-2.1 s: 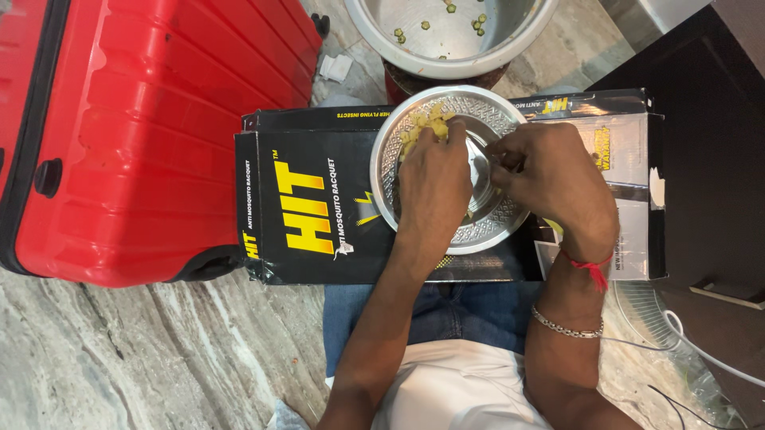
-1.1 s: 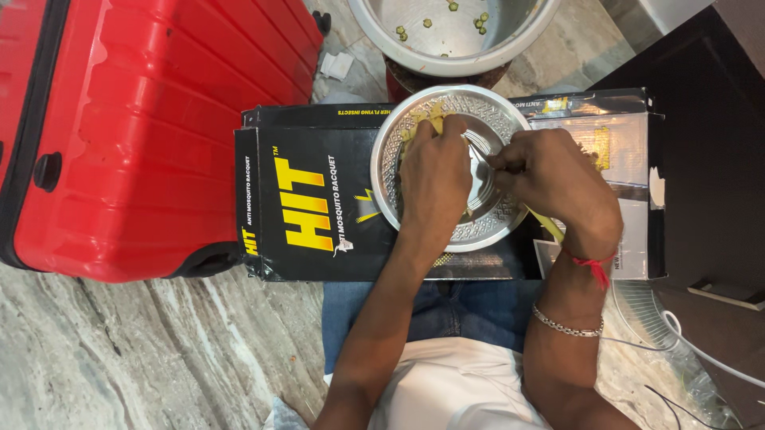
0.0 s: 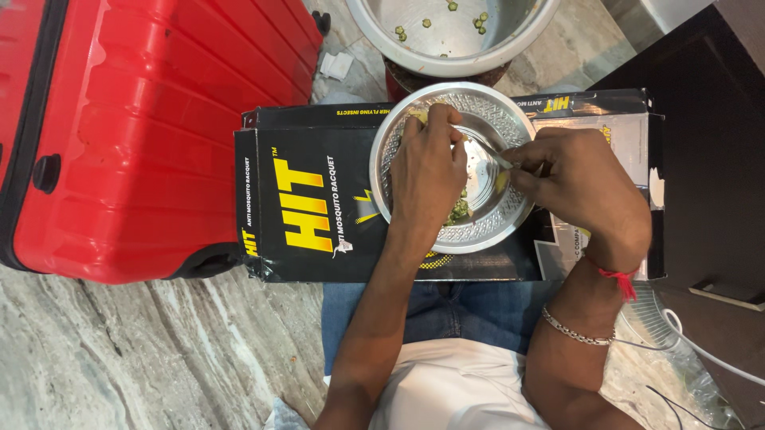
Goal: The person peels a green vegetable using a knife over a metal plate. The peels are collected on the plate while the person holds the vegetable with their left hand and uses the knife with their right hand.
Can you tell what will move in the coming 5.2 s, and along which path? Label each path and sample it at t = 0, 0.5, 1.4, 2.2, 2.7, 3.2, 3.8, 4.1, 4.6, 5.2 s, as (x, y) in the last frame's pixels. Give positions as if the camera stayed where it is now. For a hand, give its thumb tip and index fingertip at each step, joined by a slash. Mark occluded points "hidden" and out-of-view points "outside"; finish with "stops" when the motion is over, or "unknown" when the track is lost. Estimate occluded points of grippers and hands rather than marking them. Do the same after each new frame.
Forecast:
knife with yellow-green handle: (514, 171) (506, 181) (510, 192) (506, 189) (501, 189) (514, 193) (519, 176) (518, 178) (512, 173) (545, 150)
left hand: (460, 139)/(452, 119) (458, 148)/(459, 135) (465, 146)/(460, 134) (459, 142)/(454, 125) (465, 141)/(459, 129) (458, 144)/(452, 123) (472, 141)/(468, 122) (460, 136)/(460, 117) (453, 135)/(469, 106) (465, 148)/(469, 117)
right hand: (514, 180)/(507, 154) (494, 179)/(490, 161) (506, 191)/(496, 179) (498, 186)/(489, 166) (492, 183)/(484, 170) (510, 196)/(503, 177) (519, 183)/(512, 161) (514, 184)/(511, 161) (509, 177)/(498, 158) (542, 157)/(542, 139)

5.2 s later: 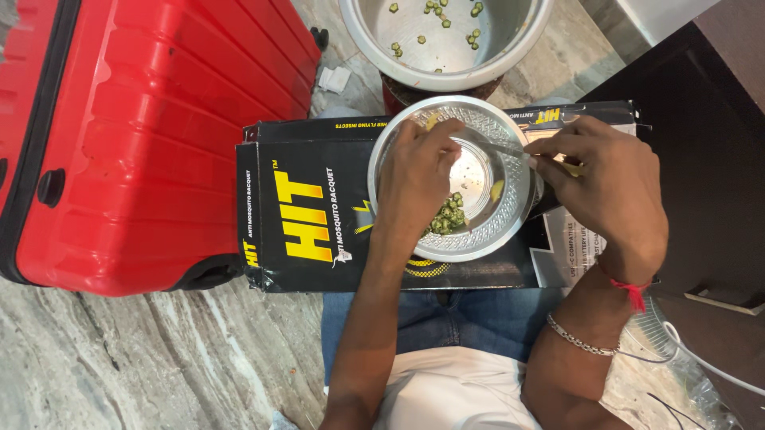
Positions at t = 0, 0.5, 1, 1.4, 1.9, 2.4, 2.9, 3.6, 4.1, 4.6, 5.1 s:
knife with yellow-green handle: (535, 156) (546, 161) (582, 158) (582, 157) (563, 159) (563, 162) (546, 166) (540, 162) (520, 191) (513, 182) (519, 189)
yellow potato slice: (496, 190) (496, 190) (496, 190) (496, 185) (499, 193) (489, 164) (474, 160) (471, 158) (471, 151) (464, 145) (467, 145)
left hand: (459, 156)/(462, 126) (460, 164)/(460, 129) (467, 161)/(466, 127) (506, 191)/(509, 154) (498, 199)/(512, 158) (479, 171)/(486, 136) (465, 160)/(472, 129) (466, 163)/(464, 124) (466, 156)/(466, 131) stops
right hand: (532, 163)/(532, 146) (537, 169)/(541, 148) (575, 157)/(585, 137) (576, 155)/(587, 138) (559, 158)/(569, 139) (560, 159)/(569, 140) (541, 165)/(551, 147) (535, 170)/(538, 147) (510, 185)/(504, 160) (503, 173)/(493, 148) (513, 182)/(503, 150)

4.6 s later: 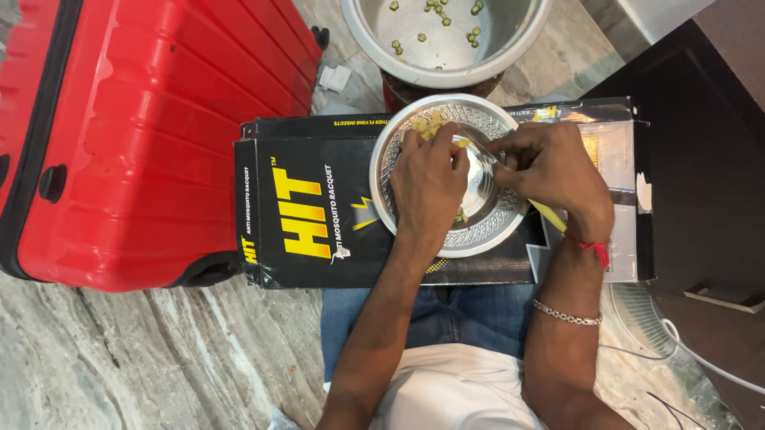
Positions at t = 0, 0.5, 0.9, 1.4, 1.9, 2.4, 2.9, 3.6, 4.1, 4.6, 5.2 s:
knife with yellow-green handle: (512, 180) (517, 187) (504, 193) (502, 195) (497, 201) (498, 197) (498, 196) (507, 207) (500, 197) stops
right hand: (502, 172)/(492, 147) (511, 181)/(502, 149) (496, 181)/(492, 168) (495, 183)/(488, 166) (490, 190)/(486, 179) (491, 186)/(487, 171) (491, 184)/(484, 170) (503, 198)/(489, 181) (490, 186)/(484, 170) (494, 185)/(487, 169) (484, 183)/(475, 167)

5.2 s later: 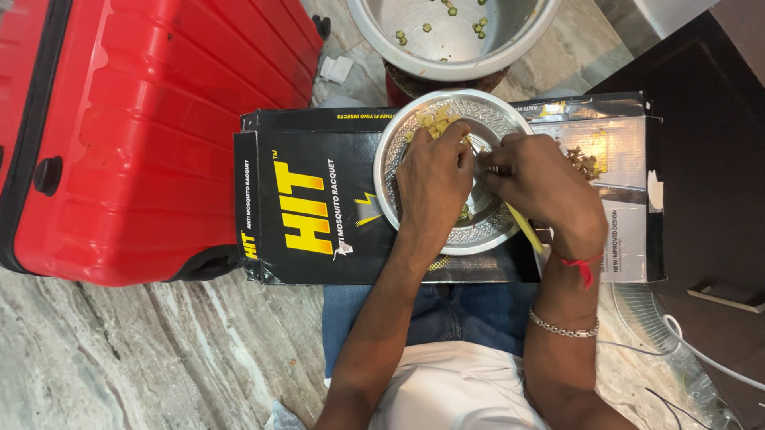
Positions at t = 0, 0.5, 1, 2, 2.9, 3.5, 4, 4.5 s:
knife with yellow-green handle: (500, 195) (511, 204) (501, 194) (515, 197) (502, 197) (502, 195) (499, 199) (502, 193)
right hand: (490, 179)/(481, 163) (507, 197)/(497, 179) (493, 183)/(490, 173) (509, 186)/(498, 164) (490, 185)/(485, 171) (496, 182)/(480, 160) (491, 186)/(483, 174) (498, 184)/(486, 162)

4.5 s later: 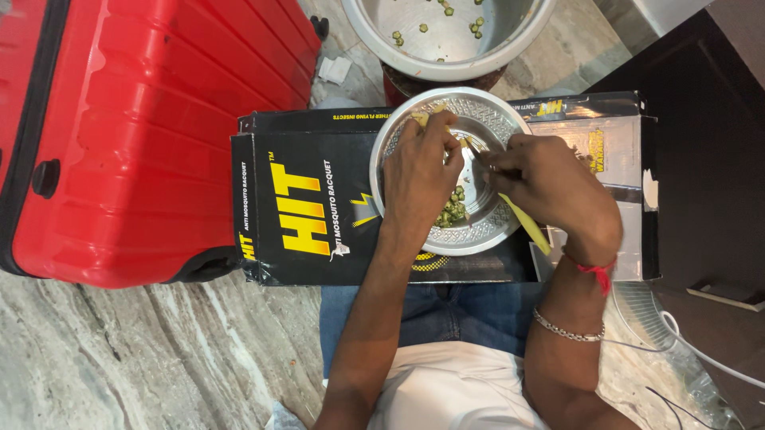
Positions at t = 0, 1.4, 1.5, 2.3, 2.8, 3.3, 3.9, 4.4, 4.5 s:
knife with yellow-green handle: (498, 192) (517, 161) (518, 162) (481, 192) (499, 171) (498, 172) (505, 167) stops
left hand: (455, 148)/(454, 117) (457, 153)/(469, 111) (462, 165)/(485, 126) (438, 192)/(427, 134) (440, 191)/(438, 142) (448, 191)/(440, 140) (443, 191)/(422, 143) (444, 192)/(427, 143) (443, 193)/(426, 148)
right hand: (494, 183)/(483, 161) (532, 164)/(510, 149) (529, 164)/(502, 149) (467, 172)/(469, 157) (488, 168)/(485, 152) (489, 175)/(479, 160) (500, 168)/(492, 152) stops

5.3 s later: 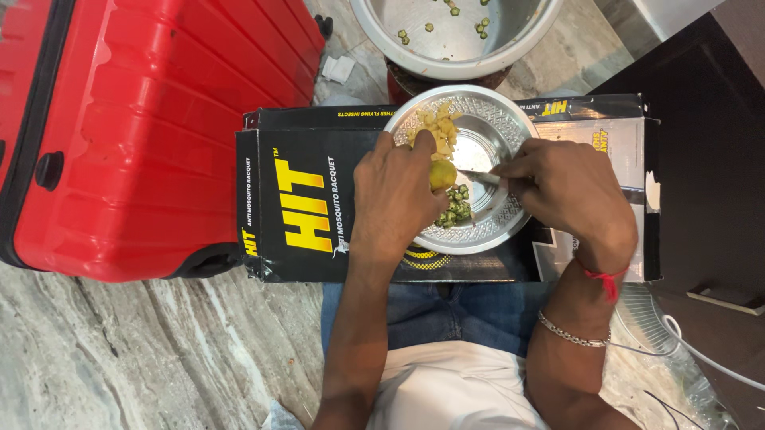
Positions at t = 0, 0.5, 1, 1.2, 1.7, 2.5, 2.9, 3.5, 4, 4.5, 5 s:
knife with yellow-green handle: (512, 183) (507, 168) (504, 167) (501, 164) (516, 161) (506, 164) (506, 164) (530, 156) stops
small yellow-green potato: (441, 174) (445, 174) (447, 172) (449, 171) (463, 171) (457, 178) (460, 176) (475, 170) stops
left hand: (437, 192)/(426, 154) (441, 194)/(437, 148) (445, 192)/(436, 153) (441, 187)/(441, 142) (425, 186)/(429, 148) (447, 173)/(444, 165) (463, 194)/(446, 164) (436, 191)/(437, 185) (432, 201)/(443, 165) (436, 197)/(448, 160) (466, 203)/(465, 131)
right hand: (522, 188)/(498, 172) (510, 172)/(485, 158) (477, 188)/(482, 155) (452, 185)/(478, 158) (475, 185)/(495, 152) (468, 194)/(483, 160) (468, 192)/(485, 159) (489, 186)/(505, 148) stops

